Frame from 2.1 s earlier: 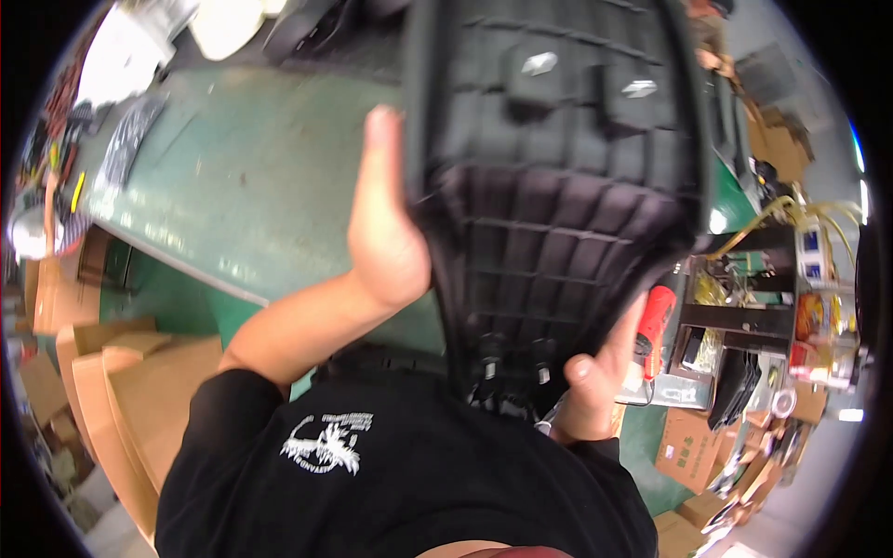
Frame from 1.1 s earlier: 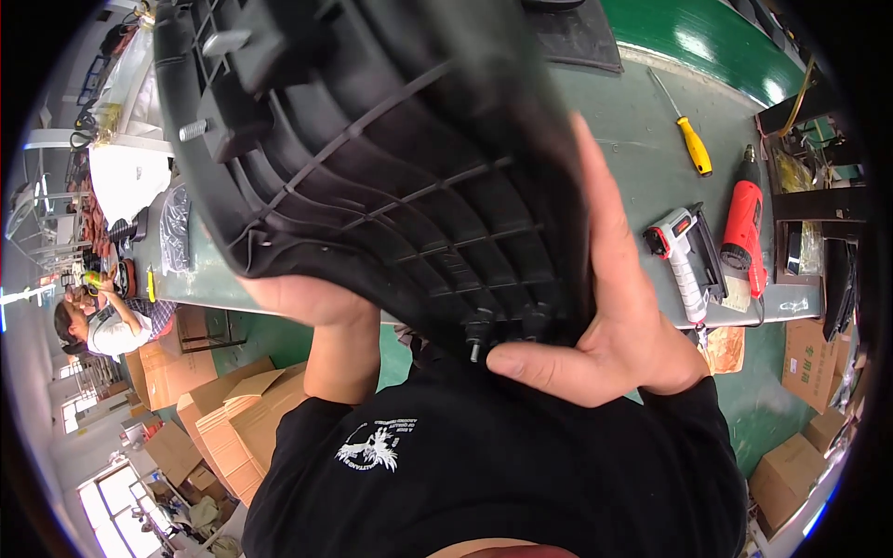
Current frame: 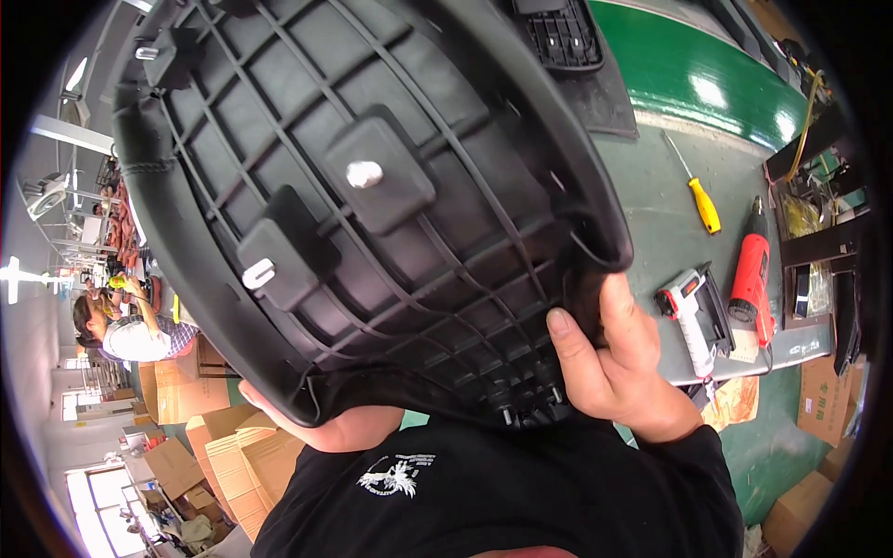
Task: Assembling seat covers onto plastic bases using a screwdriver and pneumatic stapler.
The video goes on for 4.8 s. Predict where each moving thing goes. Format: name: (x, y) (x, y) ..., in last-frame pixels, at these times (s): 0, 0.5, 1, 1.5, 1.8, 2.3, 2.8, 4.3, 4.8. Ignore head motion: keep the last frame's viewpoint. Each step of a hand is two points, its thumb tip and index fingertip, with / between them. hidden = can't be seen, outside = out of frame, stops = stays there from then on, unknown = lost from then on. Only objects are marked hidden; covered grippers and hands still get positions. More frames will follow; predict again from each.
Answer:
black padded seat with ribbed plastic base: (370, 209) (343, 173) (435, 177) (494, 180) (507, 234) (531, 300) (530, 303) (494, 262) (481, 263)
gray and red pneumatic stapler: (694, 317) (694, 317) (694, 317) (694, 317) (694, 317) (684, 295) (673, 333) (677, 312) (666, 306)
left hand: (284, 386)/(275, 281) (424, 417)/(333, 279) (474, 483)/(333, 322) (510, 413)/(359, 216) (440, 330)/(416, 179) (451, 327)/(508, 255) (460, 329)/(510, 262) (443, 223)/(434, 208) (410, 256)/(406, 238)
right hand: (555, 322)/(579, 236) (554, 319)/(579, 252) (539, 317)/(564, 242) (513, 339)/(540, 246) (519, 365)/(519, 300) (685, 324)/(704, 282) (663, 347)/(665, 349) (650, 335)/(682, 299) (657, 328)/(672, 298)

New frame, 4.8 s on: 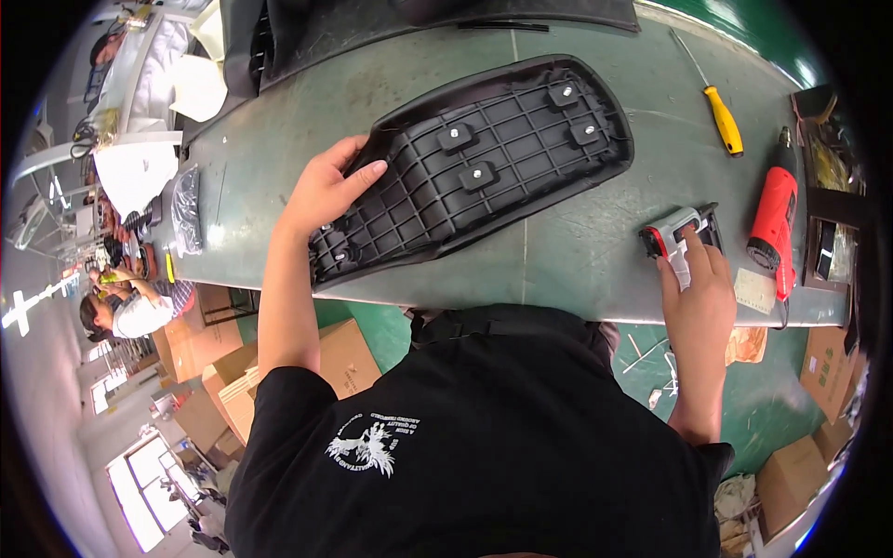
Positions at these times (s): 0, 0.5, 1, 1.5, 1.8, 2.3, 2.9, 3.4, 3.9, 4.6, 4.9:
black padded seat with ribbed plastic base: (460, 170) (455, 171) (446, 188) (352, 133) (480, 122) (481, 226) (488, 249) (488, 247) (483, 260) (475, 281) (472, 283)
gray and red pneumatic stapler: (679, 240) (695, 285) (695, 285) (695, 285) (695, 285) (667, 251) (631, 279) (595, 259) (610, 269) (591, 281) (558, 293)
left hand: (376, 165)/(375, 146) (367, 161)/(365, 158) (412, 311)/(423, 299) (344, 276)/(278, 189) (394, 301)/(345, 145) (464, 208)/(470, 124) (470, 232)/(472, 135) (491, 207)/(499, 114) (479, 204)/(486, 113) (491, 216)/(490, 121) (490, 209)/(486, 116)
right hand: (667, 264)/(687, 232) (616, 230)/(624, 200) (447, 119)/(453, 101) (455, 154)/(485, 144) (504, 222)/(508, 217) (659, 271)/(681, 244) (633, 300)/(640, 293) (608, 291)/(609, 281) (620, 297)/(621, 287) (605, 315)/(609, 303) (578, 324)/(579, 308)

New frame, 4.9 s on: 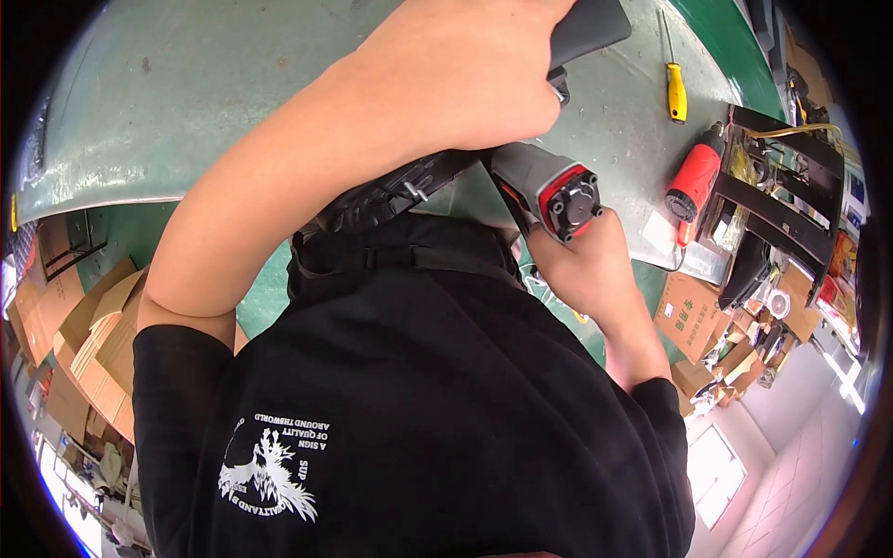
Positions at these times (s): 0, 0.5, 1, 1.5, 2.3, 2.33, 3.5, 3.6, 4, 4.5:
black padded seat with ribbed plastic base: (440, 160) (456, 119) (451, 73) (461, 45) (549, 100) (552, 102) (411, 105) (411, 104) (405, 101) (418, 98)
gray and red pneumatic stapler: (544, 193) (581, 211) (639, 167) (711, 234) (711, 234) (711, 234) (621, 187) (600, 183) (584, 162) (638, 182)
left hand: (523, 69)/outside (518, 44)/outside (480, 9)/outside (440, 12)/outside (260, 186)/(291, 62) (265, 190)/(304, 53) (259, 145)/(388, 57) (265, 136)/(391, 53) (275, 118)/(400, 45) (294, 89)/(381, 9)
right hand: (536, 233)/(533, 215) (565, 246)/(569, 223) (626, 195)/(646, 171) (572, 181)/(571, 160) (637, 213)/(666, 125) (638, 209)/(663, 126) (614, 204)/(612, 186) (598, 208)/(586, 182) (579, 196)/(573, 181) (629, 213)/(636, 201)

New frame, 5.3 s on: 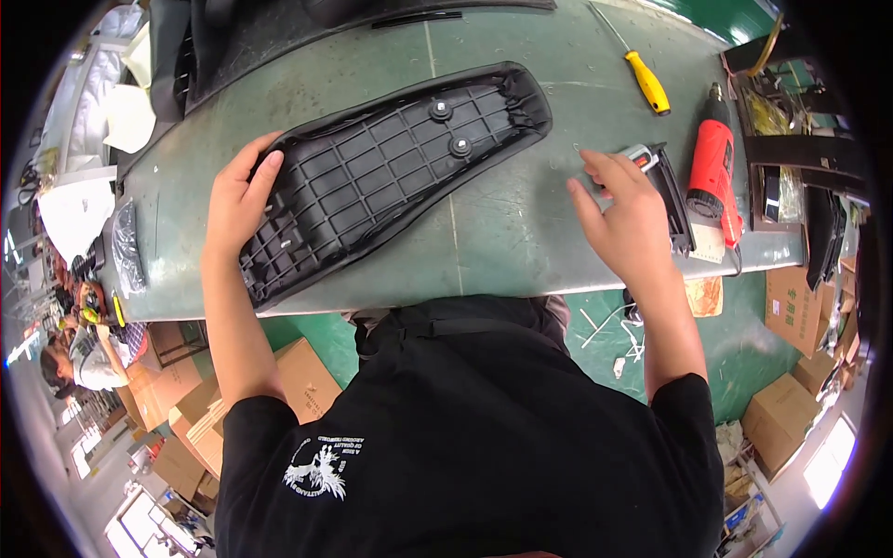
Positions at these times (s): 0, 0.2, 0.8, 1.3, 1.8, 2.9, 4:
black padded seat with ribbed plastic base: (384, 174) (363, 175) (338, 183) (348, 195) (340, 223) hidden hidden
left hand: (275, 157)/(277, 139) (214, 184)/(217, 169) (248, 286)/(272, 276) (265, 293)/(264, 269) (211, 239)/(203, 214) (362, 236)/(362, 227) unknown
right hand: (578, 187)/(586, 155) (559, 176)/(566, 146) (562, 91)/(555, 96) (583, 131)/(573, 118) (548, 285)/(532, 215) outside outside

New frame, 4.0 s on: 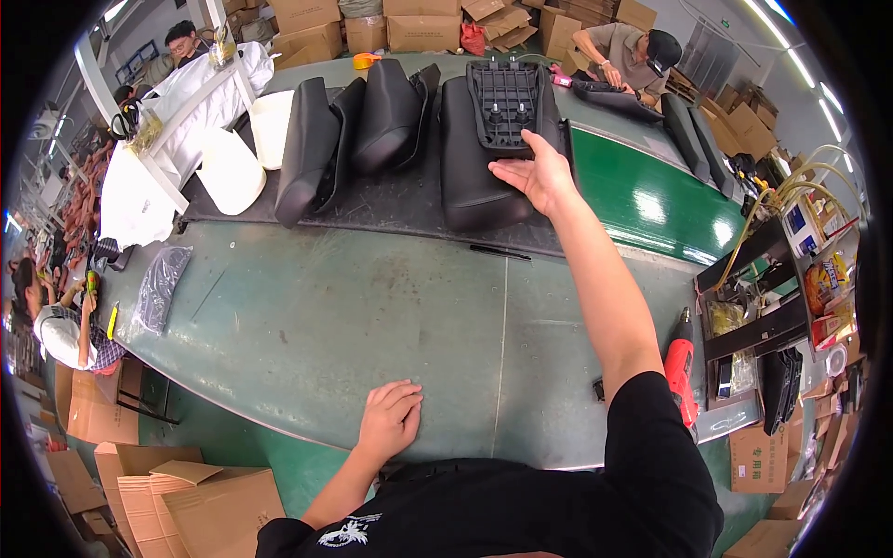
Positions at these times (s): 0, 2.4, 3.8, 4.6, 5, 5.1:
black padded seat with ribbed plastic base: (509, 107) (491, 379) (449, 374) (453, 395) (433, 383) (429, 380)
right hand: (523, 130)/(507, 150) (629, 362)/(618, 331) (582, 377)/(588, 356) (473, 435)/(478, 410) (478, 419)/(482, 399) (480, 420)/(482, 400)

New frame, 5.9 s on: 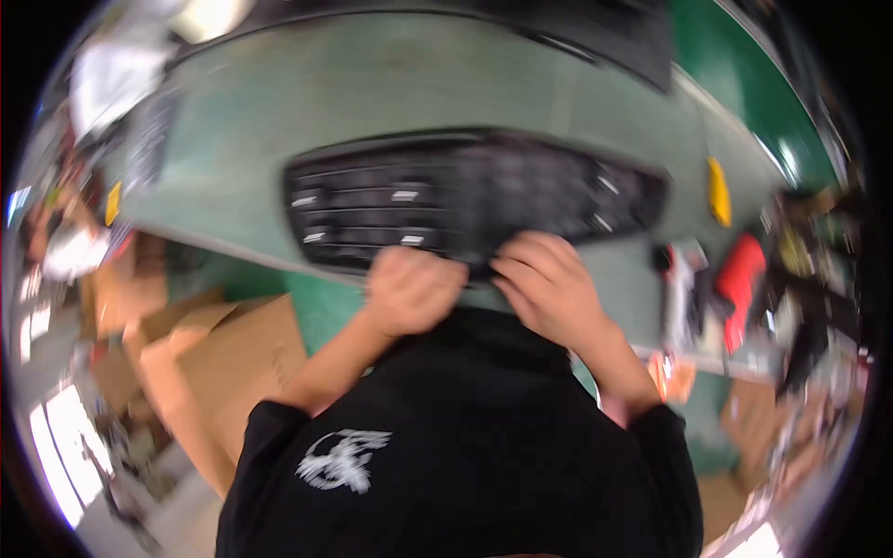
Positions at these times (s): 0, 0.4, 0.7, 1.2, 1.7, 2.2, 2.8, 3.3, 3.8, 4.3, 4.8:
black padded seat with ribbed plastic base: (467, 198) (466, 183) (467, 189) (462, 195) (453, 198) (457, 205) (468, 229) (465, 238) (456, 201) (445, 193) (446, 199)
yellow-handled screwdriver: (711, 182) (711, 182) (713, 168) (690, 326) (553, 317) (553, 309) (561, 299) (560, 296) (586, 301) (576, 296) (579, 290)
left hand: (453, 280)/(456, 271) (449, 260)/(457, 245) (457, 261)/(464, 253) (442, 268)/(456, 255) (458, 280)/(460, 256) (450, 309)/(453, 264) (426, 292)/(441, 280) (430, 292)/(441, 276) (425, 276)/(449, 257) (409, 283)/(439, 256) (411, 283)/(437, 256)
right hand: (504, 284)/(502, 263) (702, 241)/(711, 228) (707, 190)/(720, 177) (699, 362)/(699, 312) (575, 350)/(571, 317) (578, 337)/(575, 305) (583, 327)/(577, 297) (585, 324)/(577, 292) (601, 325)/(597, 297) (587, 312)/(582, 291) (590, 312)/(584, 292)

